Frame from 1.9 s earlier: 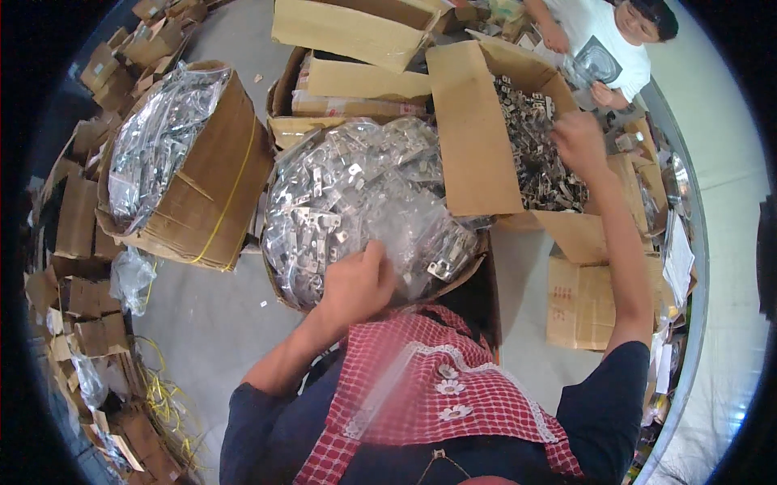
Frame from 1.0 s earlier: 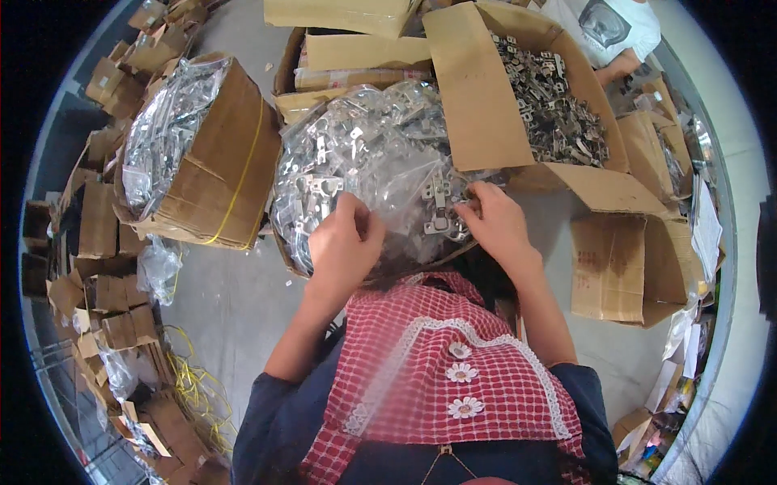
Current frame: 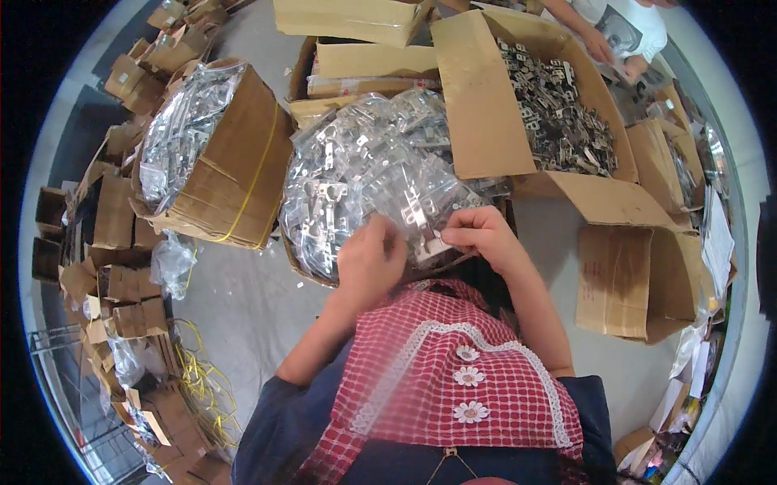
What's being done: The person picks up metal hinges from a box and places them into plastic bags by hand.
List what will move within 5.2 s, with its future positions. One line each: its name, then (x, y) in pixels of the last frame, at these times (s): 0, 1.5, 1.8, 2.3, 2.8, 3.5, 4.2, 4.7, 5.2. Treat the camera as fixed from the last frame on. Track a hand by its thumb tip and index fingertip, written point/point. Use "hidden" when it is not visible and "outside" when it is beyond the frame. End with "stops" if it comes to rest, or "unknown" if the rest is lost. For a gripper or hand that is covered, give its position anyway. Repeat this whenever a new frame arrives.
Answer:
clear plastic zip bag: (413, 200) (383, 233) (384, 226) (364, 212) (178, 116) (194, 112) (198, 107) (199, 105) hidden
left hand: (399, 237)/(390, 234) (374, 191)/(375, 178) (371, 178)/(364, 170) (321, 161)/(307, 153) (135, 82)/(131, 86) (200, 142)/(194, 137) (213, 122)/(214, 116) (221, 121)/(217, 120) (127, 135)/(122, 135)
right hand: (446, 233)/(447, 240) (409, 198)/(407, 180) (399, 186)/(403, 162) (416, 178)/(414, 149) (615, 164)/(618, 153) (669, 281)/(669, 267) (666, 281)/(673, 263) (667, 278)/(678, 260) (661, 264)/(670, 251)

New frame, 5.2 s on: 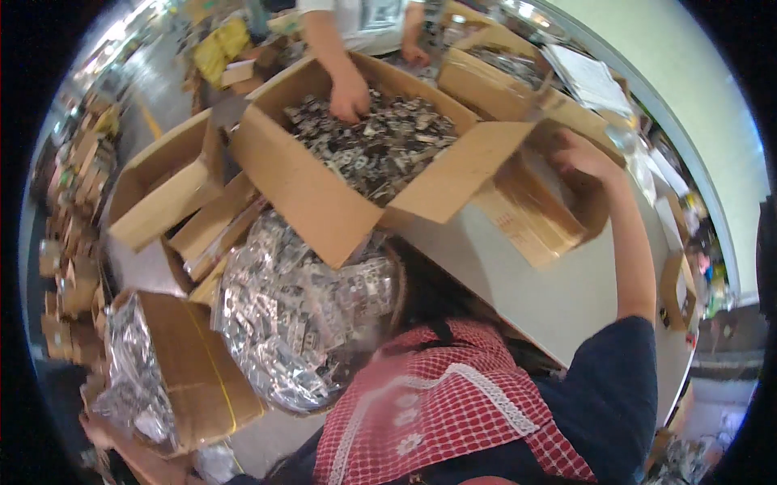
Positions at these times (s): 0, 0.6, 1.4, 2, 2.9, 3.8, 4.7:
clear plastic zip bag: hidden (542, 185) (449, 227) (337, 249) (340, 311) (338, 320) (288, 241)
left hand: (102, 401)/(98, 403) (124, 360)/(125, 356) (423, 257)/(388, 190) (342, 284)/(302, 248) (335, 281)/(319, 263) (363, 313)/(362, 321) (294, 288)/(283, 288)
right hand: (555, 158)/(555, 137) (529, 174)/(531, 177) (498, 200)/(480, 177) (377, 245)/(365, 205) (378, 287)/(370, 276) (368, 327)/(373, 323) (321, 226)/(302, 197)

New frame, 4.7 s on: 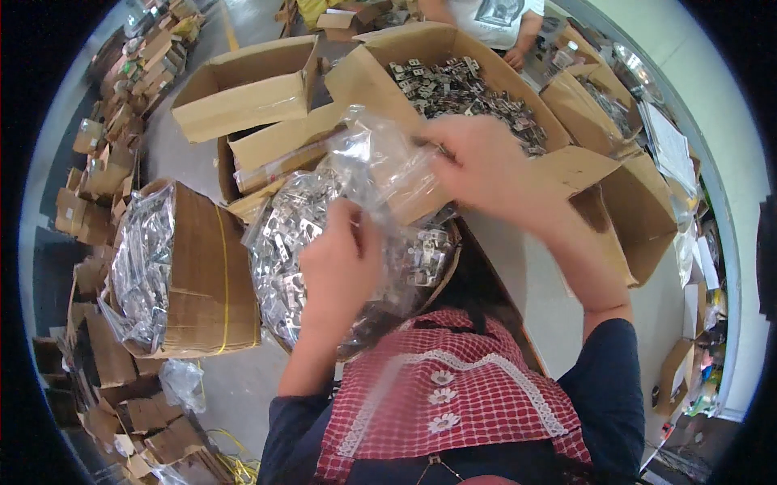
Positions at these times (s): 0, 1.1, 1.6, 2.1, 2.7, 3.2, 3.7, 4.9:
clear plastic zip bag: (382, 176) (333, 205) (346, 210) (355, 223) (350, 218) (343, 221) (350, 222) (347, 242)
silver metal hinge: hidden (454, 121) (371, 219) hidden hidden hidden hidden hidden
silver metal hinge: hidden hidden hidden hidden (464, 123) (398, 219) (365, 230) hidden
left hand: (368, 224)/(356, 220) (316, 230)/(305, 235) (361, 255)/(353, 257) (360, 252)/(351, 256) (354, 256)/(344, 259) (366, 258)/(353, 260) (368, 265)/(364, 255) (342, 273)/(338, 272)
right hand: (425, 173)/(414, 140) (473, 120)/(480, 128) (384, 215)/(394, 231) (445, 160)/(454, 151) (491, 125)/(502, 120) (427, 212)/(432, 223) (398, 224)/(395, 229) (381, 246)/(383, 236)

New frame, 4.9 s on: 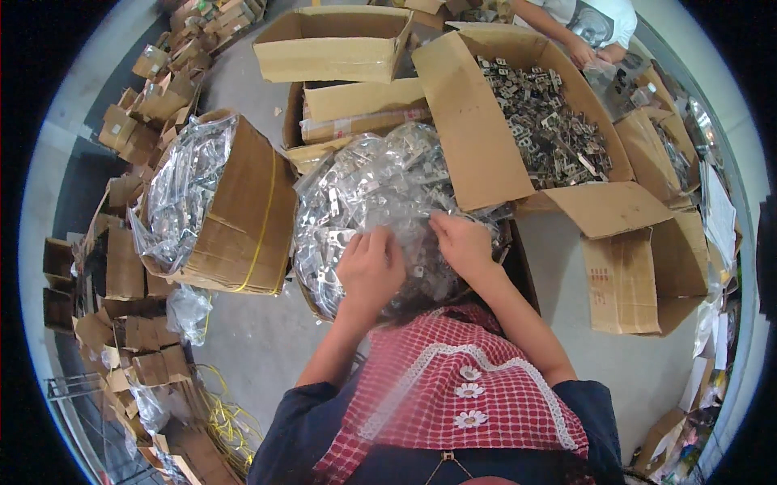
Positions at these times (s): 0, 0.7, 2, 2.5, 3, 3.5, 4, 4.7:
clear plastic zip bag: (403, 212) (412, 211) (396, 236) (411, 234) (401, 239) (401, 236) (402, 233) (413, 231)
silver metal hinge: hidden hidden hidden (449, 213) (441, 219) (439, 221) (440, 224) (451, 248)
left hand: (391, 240)/(389, 237) (408, 212)/(397, 187) (361, 248)/(354, 243) (378, 249)/(373, 248) (371, 254)/(363, 254) (370, 252)/(364, 248) (368, 249)/(359, 246) (410, 261)/(401, 260)
right hand: (434, 225)/(439, 217) (440, 216)/(447, 215) (557, 119)/(565, 114) (445, 202)/(470, 202) (455, 249)/(465, 235) (447, 249)/(451, 238) (461, 236)/(458, 221) (454, 260)/(468, 256)

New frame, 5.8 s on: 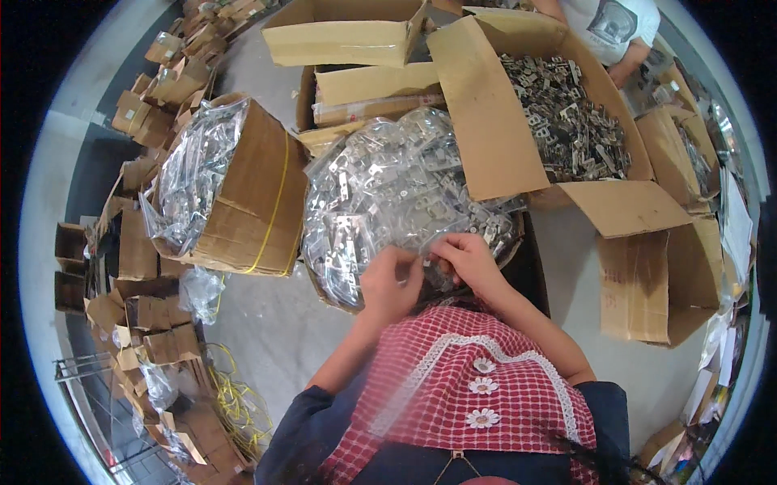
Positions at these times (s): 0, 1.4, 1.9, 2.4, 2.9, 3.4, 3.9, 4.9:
clear plastic zip bag: (425, 224) (428, 224) (421, 217) (421, 233) (263, 140) (176, 182) (176, 182) hidden
left hand: (419, 261)/(411, 259) (398, 219)/(402, 212) (374, 176)/(377, 169) (391, 197)/(394, 191) (178, 135)/(184, 133) (285, 137)/(279, 130) (370, 171)/(372, 162) (582, 235)/(592, 205)
right hand: (433, 245)/(433, 256) (473, 220)/(467, 205) (451, 194)/(460, 157) (429, 209)/(427, 181) (644, 185)/(644, 162) (681, 240)/(682, 234) (673, 242)/(673, 239) (626, 262)/(622, 232)

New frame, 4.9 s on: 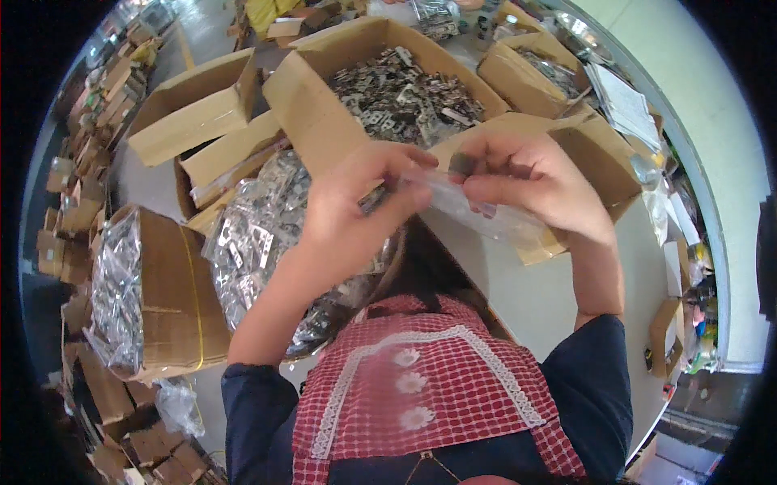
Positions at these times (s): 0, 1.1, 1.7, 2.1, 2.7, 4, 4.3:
clear plastic zip bag: (467, 206) (324, 164) (344, 244) (343, 258) (296, 198) (273, 176) (285, 169)
silver metal hinge: hidden hidden hidden hidden hidden (399, 103) (325, 177)
left hand: (418, 195)/(413, 165) (394, 227)/(390, 214) (371, 220)/(385, 240) (363, 225)/(379, 246) (341, 225)/(328, 224) (278, 201)/(269, 205) (292, 199)/(280, 202)
right hand: (473, 194)/(458, 171) (406, 188)/(406, 190) (381, 248)/(381, 245) (377, 244)/(391, 254) (353, 203)/(345, 189) (417, 79)/(423, 84) (349, 141)/(355, 152)

